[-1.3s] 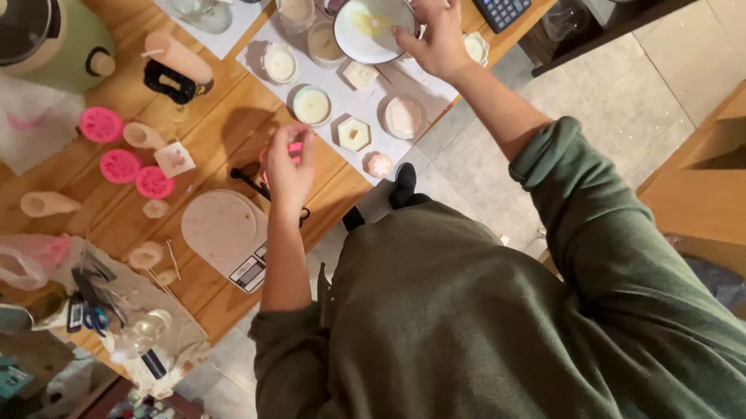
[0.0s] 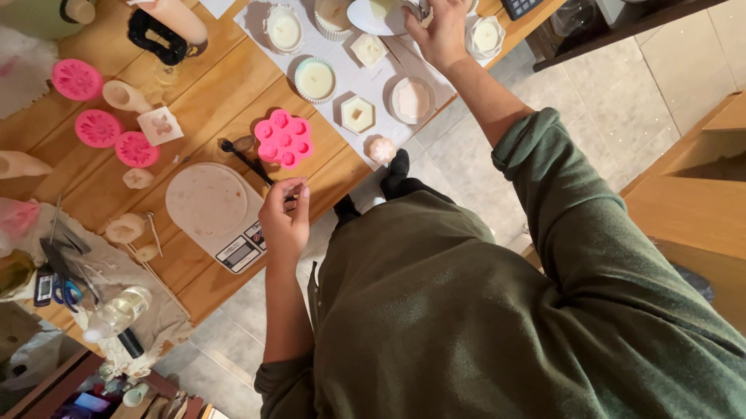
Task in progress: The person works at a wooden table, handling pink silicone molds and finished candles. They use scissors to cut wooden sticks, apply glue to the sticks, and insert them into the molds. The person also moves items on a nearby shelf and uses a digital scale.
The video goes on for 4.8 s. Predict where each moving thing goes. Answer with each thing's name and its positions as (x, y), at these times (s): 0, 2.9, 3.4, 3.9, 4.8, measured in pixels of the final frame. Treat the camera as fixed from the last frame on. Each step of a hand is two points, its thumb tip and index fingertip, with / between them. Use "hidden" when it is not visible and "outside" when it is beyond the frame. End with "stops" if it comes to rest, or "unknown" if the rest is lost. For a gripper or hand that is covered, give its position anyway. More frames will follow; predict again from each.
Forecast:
white enamel mug: (379, 14) (392, 12) outside outside (319, 79)
left hand: (307, 192)/(302, 182) (309, 190)/(304, 181) (311, 187)/(305, 181) (305, 185)/(302, 177) (292, 251)/(285, 242)
right hand: (406, 11)/(416, 4) outside/(432, 4) unknown

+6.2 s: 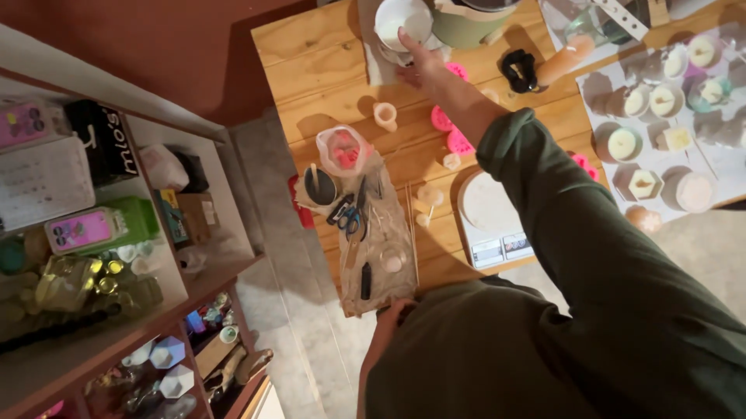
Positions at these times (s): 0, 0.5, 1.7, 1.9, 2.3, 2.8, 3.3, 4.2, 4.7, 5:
black wick trimmer: (537, 191) (537, 191) (537, 191) (537, 191) (533, 192) (563, 194) (391, 334) (345, 309) (301, 334) (267, 375)
clear bottle with white cap: (390, 258) (390, 258) (390, 258) (390, 258) (390, 258) (390, 258) (390, 258) (346, 371) (325, 386) (300, 403)
left hand: (413, 323)/(417, 306) (436, 320)/(437, 313) (653, 397)/(649, 403) (629, 384)/(606, 403) (505, 343)/(522, 318) (547, 299)/(552, 287) (412, 336)/(440, 341) (330, 309)/(362, 305) (302, 360)/(342, 352) (267, 396)/(306, 373)
right hand: (404, 31)/(406, 54) outside outside outside (550, 224)/(554, 216) (577, 237)/(578, 233) (506, 320)/(505, 307) outside/(315, 368) outside outside

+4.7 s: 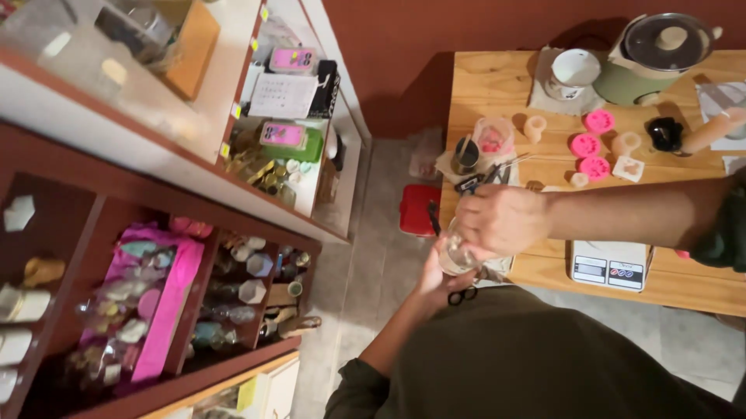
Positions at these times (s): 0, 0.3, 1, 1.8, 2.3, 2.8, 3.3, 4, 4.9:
black wick trimmer: (437, 226) (405, 234) (339, 190) (361, 148) (374, 143) (377, 145) (406, 191) (432, 218) (405, 217)
clear bottle with white cap: (458, 251) (440, 246) (347, 212) outside outside hidden hidden hidden hidden
metal rod tool with thick black handle: (484, 233) (484, 233) (484, 233) (484, 233) (484, 233) (484, 233) (484, 233) (484, 233) (529, 218)
left hand: (438, 236)/(473, 244) (411, 236)/(448, 235) (332, 189)/(369, 208) (368, 156)/(369, 157) (375, 152)/(380, 152) (380, 146)/(391, 154) (414, 181)/(414, 197) (440, 207)/(444, 218) (408, 209)/(415, 216)
right hand: (463, 249)/(474, 231) (441, 219)/(478, 224) (301, 199)/(323, 170) outside outside outside (634, 230)/(654, 267) (526, 238)/(528, 239) (527, 226)/(530, 212)

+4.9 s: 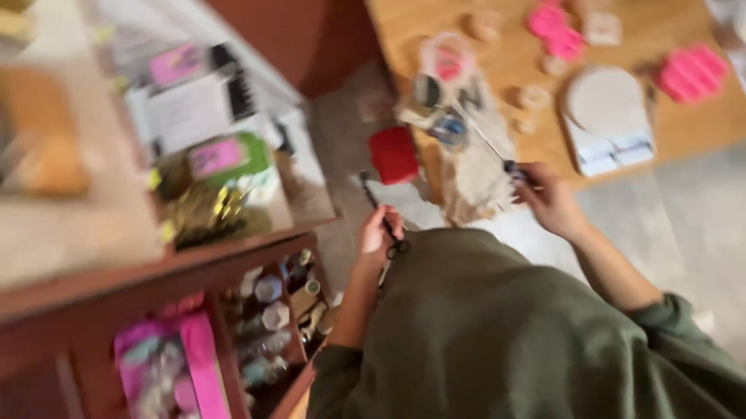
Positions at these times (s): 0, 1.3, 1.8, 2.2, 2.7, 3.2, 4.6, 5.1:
black wick trimmer: (380, 213) (301, 217) (385, 202) (412, 203) (410, 173) (414, 165) (385, 161) (392, 162)
large black-handled scissors: (491, 104) (491, 104) (491, 104) (461, 118) (461, 164) (418, 194) (391, 197) (396, 198)
small blue-handled scissors: (450, 129) (450, 129) (450, 129) (450, 129) (450, 129) (450, 129) (396, 195) (402, 197)
flat wooden stick: hidden hidden hidden hidden hidden (443, 157) (446, 133) (476, 153)
left hand: (381, 206)/(391, 210) (304, 214)/(315, 228) (386, 199)/(398, 204) (415, 197)/(428, 207) (414, 166)/(426, 171) (421, 169)/(423, 178) (399, 170)/(400, 181) (406, 172)/(405, 179)
right hand: (520, 185)/(517, 166) outside (590, 151)/(581, 142) (469, 120)/(477, 121) (454, 155)/(466, 159) (431, 184)/(435, 180) (432, 145)/(448, 153) (464, 172)/(476, 177)

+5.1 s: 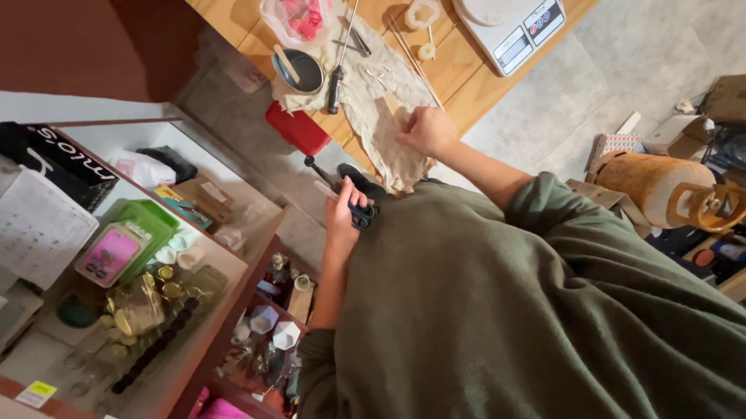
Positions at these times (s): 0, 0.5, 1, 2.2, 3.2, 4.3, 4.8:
black wick trimmer: (326, 179) (337, 175) (340, 161) (328, 174) (329, 159) (330, 174) (383, 174)
small blue-handled scissors: (361, 215) (366, 213) (370, 198) (362, 206) (360, 199) (376, 203) (391, 207)
flat wooden stick: (396, 109) (405, 110) (418, 122) stops
bunch of thin wooden skewers: (415, 63) (415, 63) (415, 63) (406, 59) (341, 172) (342, 188) (394, 180)
long black-handled screwdriver: (335, 90) (335, 90) (335, 90) (335, 90) (335, 90) (388, 145) (429, 203)
left hand: (345, 179)/(350, 186) (354, 176)/(358, 181) (359, 164)/(364, 174) (344, 171)/(355, 187) (347, 161)/(356, 176) (343, 168)/(353, 193) (423, 169)/(415, 169)
right hand: (398, 137)/(411, 131) (415, 128)/(421, 128) (399, 170)/(400, 164) (423, 107)/(438, 101) (378, 190)/(380, 185) (392, 148)/(400, 160) (447, 200)/(444, 188)

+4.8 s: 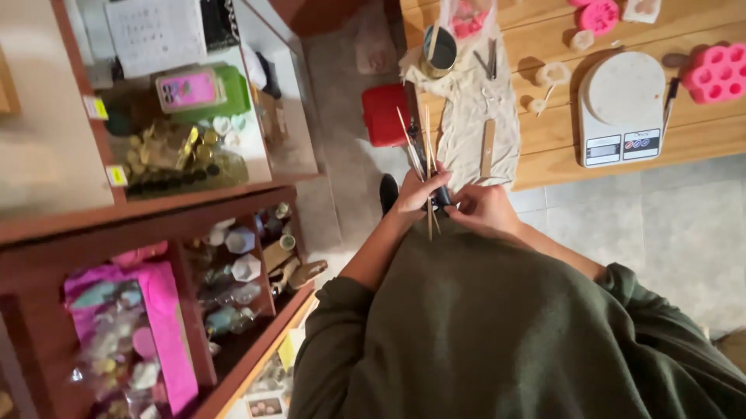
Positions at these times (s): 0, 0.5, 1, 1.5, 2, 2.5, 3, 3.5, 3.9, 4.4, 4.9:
black wick trimmer: (420, 155) (411, 178) (385, 171) (325, 138) (284, 115) (243, 93) (204, 59) (194, 50) (223, 55) (226, 17) (238, 24)
small blue-handled scissors: (404, 187) (413, 200) (422, 212) (369, 167) (306, 143) (273, 130) (242, 83) (237, 79) (259, 89) (276, 68) (287, 72)
bunch of thin wooden skewers: (425, 163) (417, 188) (396, 187) (339, 149) (286, 114) outside outside outside outside (280, 32) outside
long black-handled screwdriver: (441, 193) (443, 206) (445, 194) (417, 169) (345, 132) outside outside outside outside (364, 42) (374, 24)
left hand: (453, 174)/(446, 172) (438, 187)/(435, 187) (412, 179)/(418, 168) (347, 139)/(357, 144) (269, 111)/(303, 123) (237, 98)/(272, 118) (212, 54)/(236, 68) (211, 46)/(226, 63) (244, 51)/(245, 57) (254, 21)/outside (267, 24)/(280, 3)
right hand: (452, 213)/(456, 203) (448, 226)/(452, 204) (446, 218)/(447, 202) (398, 188)/(408, 179) (323, 156)/(341, 153) outside outside outside outside (341, 68)/(341, 61) (343, 33)/(351, 24)

